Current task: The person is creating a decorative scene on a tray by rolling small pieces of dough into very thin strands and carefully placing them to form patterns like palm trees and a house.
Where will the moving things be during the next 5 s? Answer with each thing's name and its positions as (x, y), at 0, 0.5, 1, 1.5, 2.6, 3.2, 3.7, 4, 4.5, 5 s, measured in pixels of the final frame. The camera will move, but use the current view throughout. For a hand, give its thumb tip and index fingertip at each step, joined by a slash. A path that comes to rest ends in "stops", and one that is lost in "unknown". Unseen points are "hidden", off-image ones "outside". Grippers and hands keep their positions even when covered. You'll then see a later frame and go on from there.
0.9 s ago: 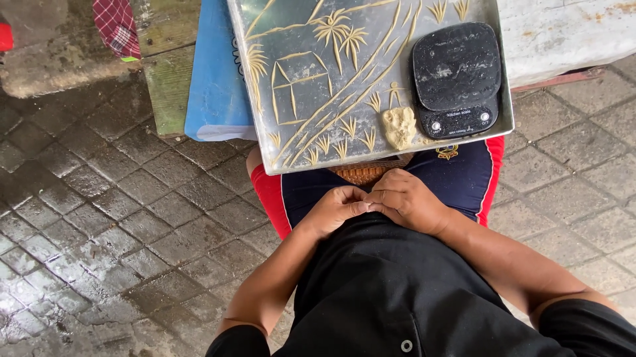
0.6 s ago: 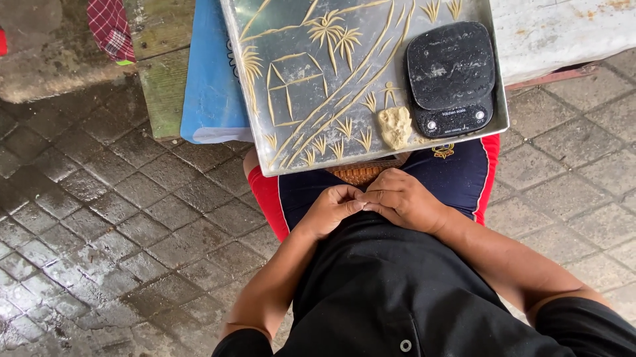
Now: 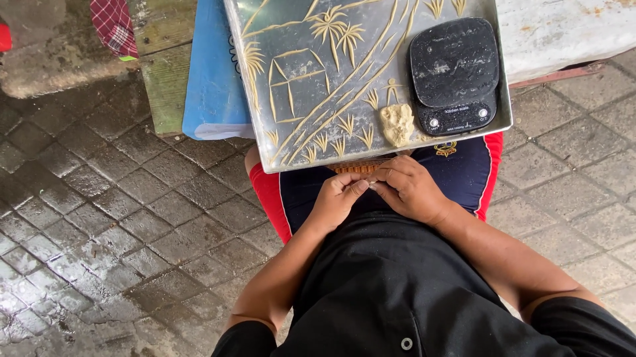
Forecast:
small piece of dough: (370, 182) (364, 190) (357, 191) (358, 189) stops
left hand: (370, 180)/(372, 178) (365, 186)/(369, 190) (359, 185)/(363, 190) (359, 191)/(361, 189) (360, 186)/(359, 181) stops
right hand: (371, 183)/(373, 177) (366, 191)/(368, 184) (356, 191)/(366, 190) (360, 188)/(362, 188) (359, 189)/(368, 188) (365, 184)/(367, 184) (362, 187)/(367, 187) (362, 187)/(367, 187) (361, 188)/(366, 186) (361, 189)/(364, 183)

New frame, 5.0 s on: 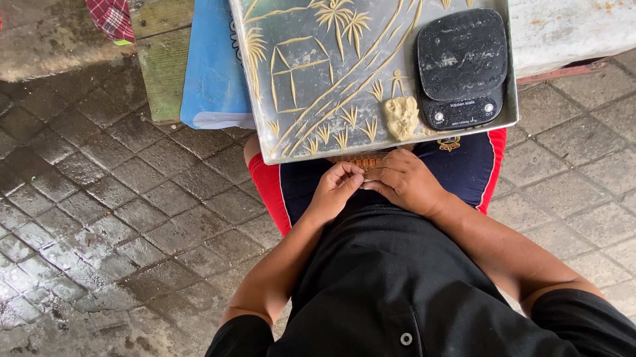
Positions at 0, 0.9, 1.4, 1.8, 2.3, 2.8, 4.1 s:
small piece of dough: (361, 178) (360, 173) (360, 172) (360, 173) (358, 171) (358, 174) (355, 163)
right hand: (364, 181)/(367, 175) (366, 176)/(369, 173) (368, 175)/(372, 174) (367, 174)/(371, 174) (365, 175)/(374, 179) (363, 175)/(368, 175) (362, 165)/(376, 170)

